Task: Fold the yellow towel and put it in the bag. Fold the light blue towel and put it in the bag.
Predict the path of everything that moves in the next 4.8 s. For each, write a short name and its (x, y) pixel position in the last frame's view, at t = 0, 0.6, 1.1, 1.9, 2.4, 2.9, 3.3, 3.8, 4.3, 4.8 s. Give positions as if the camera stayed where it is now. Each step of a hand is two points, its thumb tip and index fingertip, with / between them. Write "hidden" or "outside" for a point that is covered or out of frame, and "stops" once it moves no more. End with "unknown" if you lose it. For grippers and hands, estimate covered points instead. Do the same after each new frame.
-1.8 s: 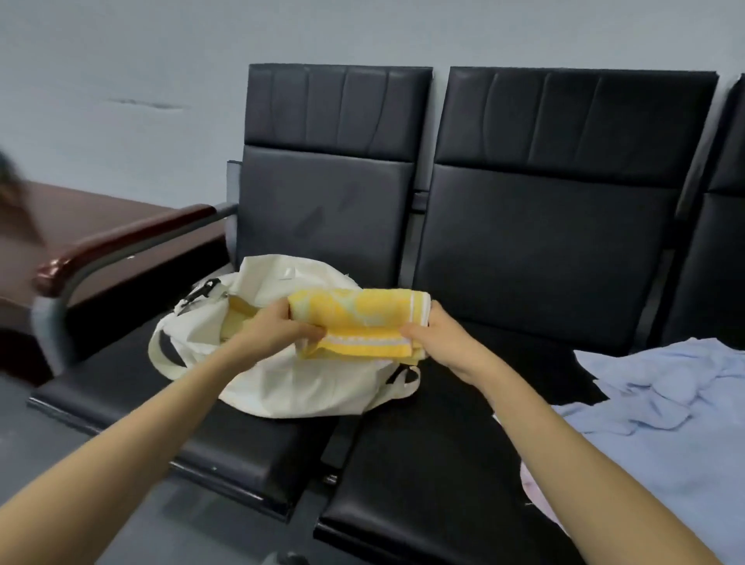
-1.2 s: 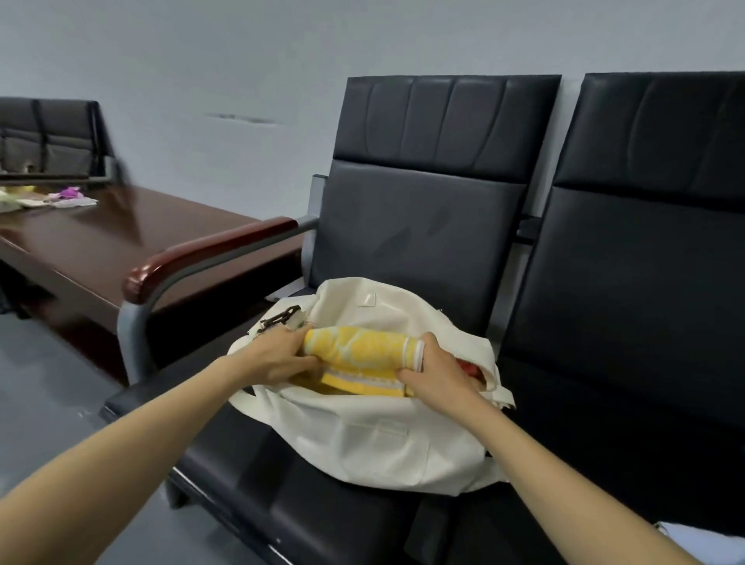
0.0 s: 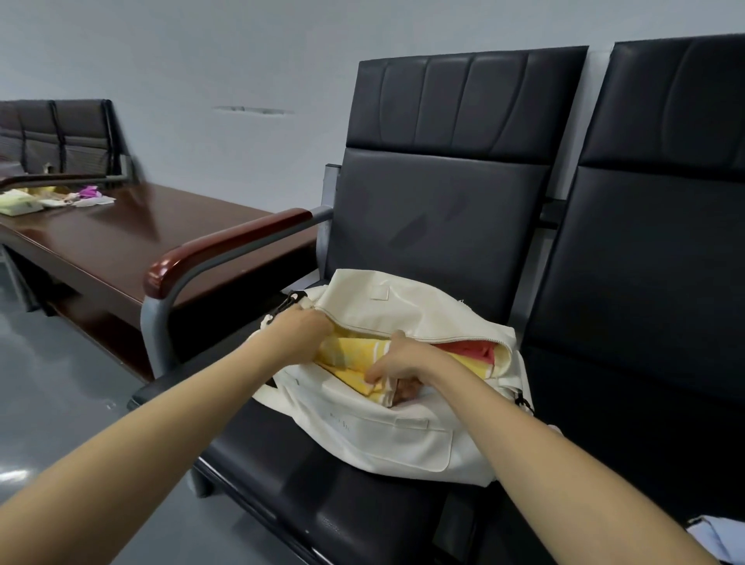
yellow patterned towel: (352, 361) (348, 361) (341, 358) (337, 361) (335, 370) (331, 369) (328, 360) stops
light blue towel: (719, 538) (719, 538) (719, 538) (719, 538) (719, 538) (719, 538) (719, 538) outside outside (709, 488)
left hand: (311, 332)/(324, 333) (316, 350)/(309, 355) (316, 351)/(310, 347) (313, 353)/(311, 358) (334, 371)/(312, 351) (341, 381)/(308, 337) (396, 387)/(375, 403) outside outside outside
right hand: (368, 378)/(385, 360) (358, 364)/(380, 369) (347, 382)/(362, 387) (345, 373)/(358, 374) (354, 368)/(331, 343) (354, 368)/(326, 349) (457, 385)/(438, 353) outside outside outside

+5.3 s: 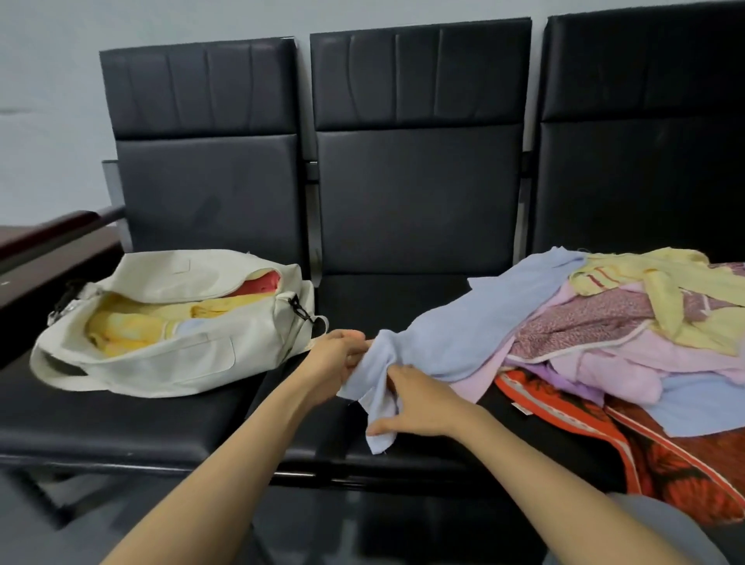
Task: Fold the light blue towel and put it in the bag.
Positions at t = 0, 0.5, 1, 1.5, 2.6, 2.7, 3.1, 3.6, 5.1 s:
light blue towel: (454, 332) (449, 331) (462, 347) (443, 284) (432, 207) (440, 217) (417, 392) stops
left hand: (369, 346)/(363, 342) (368, 344)/(363, 352) (327, 355)/(324, 367) (281, 203)/(290, 231) (279, 144)/(301, 120) (264, 169)/(290, 157) (290, 307)/(297, 321) (323, 362)/(324, 378) (340, 378)/(327, 382)
right hand: (371, 421)/(383, 393) (459, 317)/(452, 314) (506, 360)/(504, 341) (621, 174)/(606, 202) (572, 95)/(555, 76) (576, 125)/(551, 123) (553, 333)/(550, 333) (508, 399)/(494, 370) (497, 414)/(494, 373)

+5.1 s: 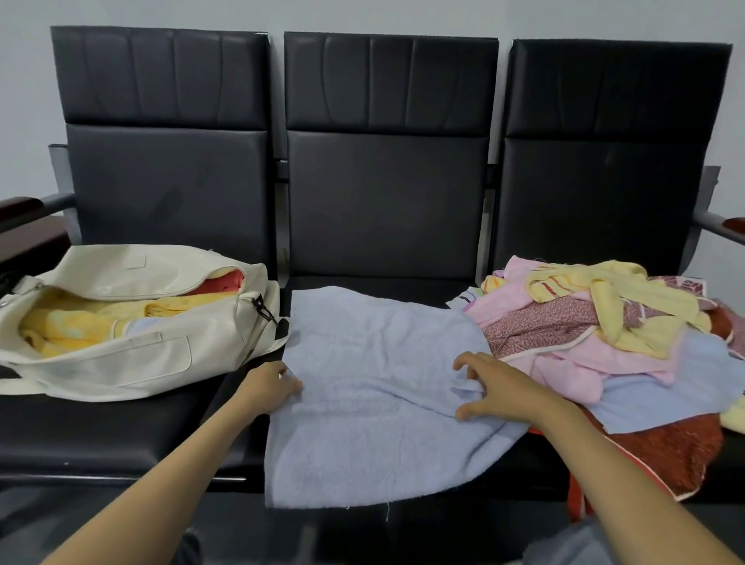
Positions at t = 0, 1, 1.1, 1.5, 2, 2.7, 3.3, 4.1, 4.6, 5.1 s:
light blue towel: (378, 396) (385, 396) (385, 396) (382, 396) (391, 399) (396, 258) (393, 250) (403, 311) (401, 257) (393, 307)
left hand: (302, 380)/(289, 384) (297, 395)/(282, 395) (293, 397)/(280, 400) (299, 401)/(278, 389) (295, 374)/(298, 363) (200, 93)/(187, 58) (178, 42)/(197, 51) (232, 124)/(225, 79) (216, 106)/(212, 91) (211, 102)/(205, 81)
right hand: (455, 415)/(454, 375) (488, 365)/(498, 367) (483, 369)/(494, 369) (479, 375)/(487, 370) (504, 392)/(479, 381) (659, 78)/(633, 60) (644, 69)/(615, 65) (592, 125)/(596, 77) (605, 114)/(600, 91) (614, 128)/(616, 102)

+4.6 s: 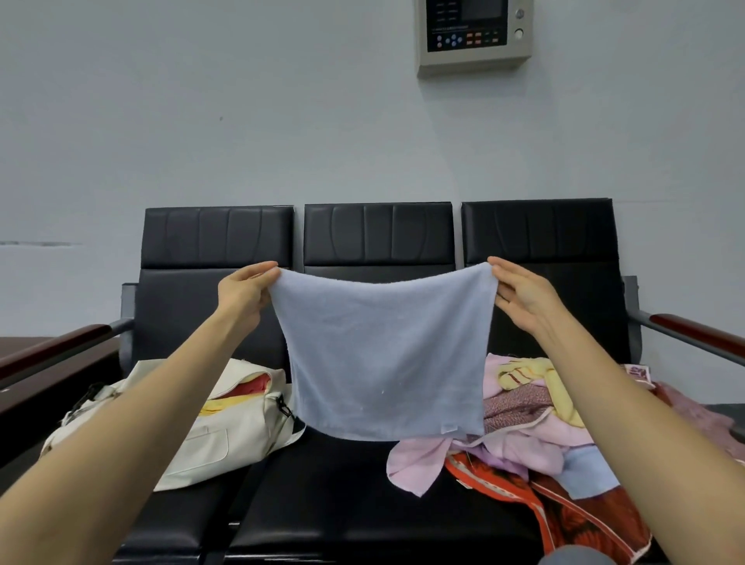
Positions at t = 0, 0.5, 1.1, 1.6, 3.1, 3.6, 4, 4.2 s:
light blue towel: (387, 355) (383, 388) (382, 350) (392, 368) (392, 492) (378, 489) (376, 475) (397, 482)
left hand: (280, 275)/(276, 266) (279, 275)/(275, 263) (273, 265)/(282, 259) (270, 257)/(274, 262) (301, 478)/(290, 482) (302, 450)/(296, 444) (347, 414)/(353, 407) (393, 432)/(397, 422)
right hand: (491, 271)/(487, 259) (495, 278)/(496, 264) (488, 268)/(488, 259) (512, 258)/(511, 262) (476, 492)/(476, 489) (392, 501)/(383, 470) (373, 483)/(366, 466) (420, 456)/(410, 457)

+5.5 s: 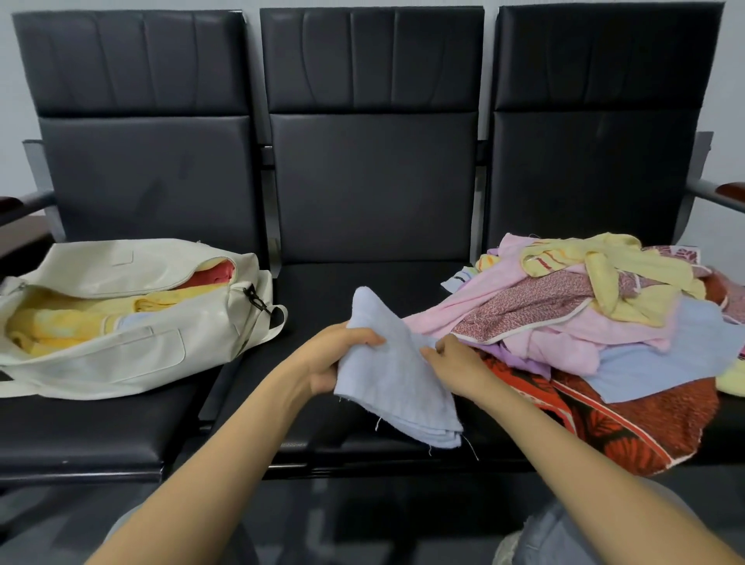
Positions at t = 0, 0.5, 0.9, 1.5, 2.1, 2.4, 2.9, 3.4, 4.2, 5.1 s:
light blue towel: (396, 373) (347, 337) (358, 340) (366, 321) (359, 318) (334, 308) (162, 284) (141, 297) (142, 284) (148, 283)
left hand: (386, 343)/(391, 335) (326, 310)/(335, 310) (322, 327)/(307, 288) (327, 336)/(318, 290) (311, 321)/(302, 305) (288, 306)/(276, 289) (107, 281)/(108, 289) (99, 291)/(94, 299) (88, 282)/(56, 253) (106, 285)/(112, 247)
right hand: (420, 347)/(433, 358) (384, 312)/(369, 321) (390, 328)/(386, 297) (410, 321)/(405, 282) (398, 318)/(404, 296) (365, 306)/(368, 282) (180, 272)/(187, 268) (165, 285)/(162, 280) (162, 270)/(171, 240) (152, 278)/(169, 267)

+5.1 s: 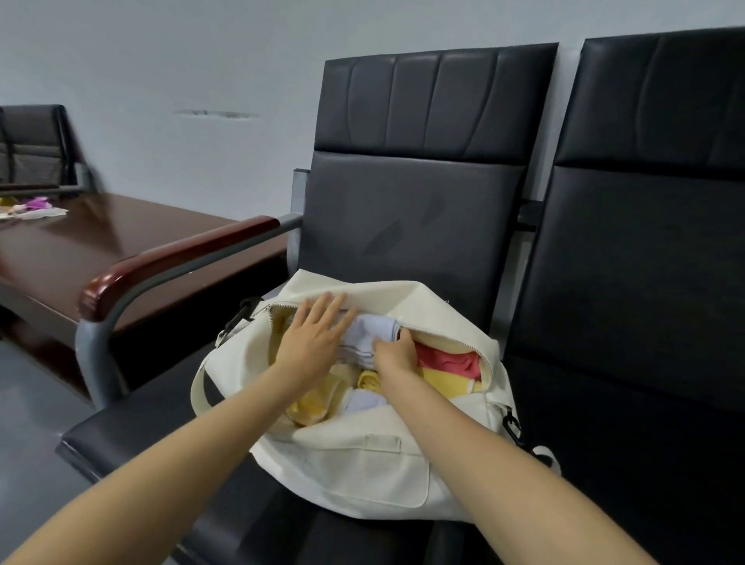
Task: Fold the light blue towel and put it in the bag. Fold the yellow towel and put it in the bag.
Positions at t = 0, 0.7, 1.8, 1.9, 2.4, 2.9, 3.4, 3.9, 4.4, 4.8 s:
light blue towel: (364, 338) (350, 334) (332, 328) stops
left hand: (337, 340)/(354, 299) (316, 341)/(337, 302) (390, 375)/(393, 386) (465, 394)/(472, 391) outside outside outside outside outside/(605, 540) outside
right hand: (376, 339)/(391, 327) (367, 345)/(381, 338) (480, 379)/(466, 367) (598, 406)/(573, 385) outside outside outside outside outside outside

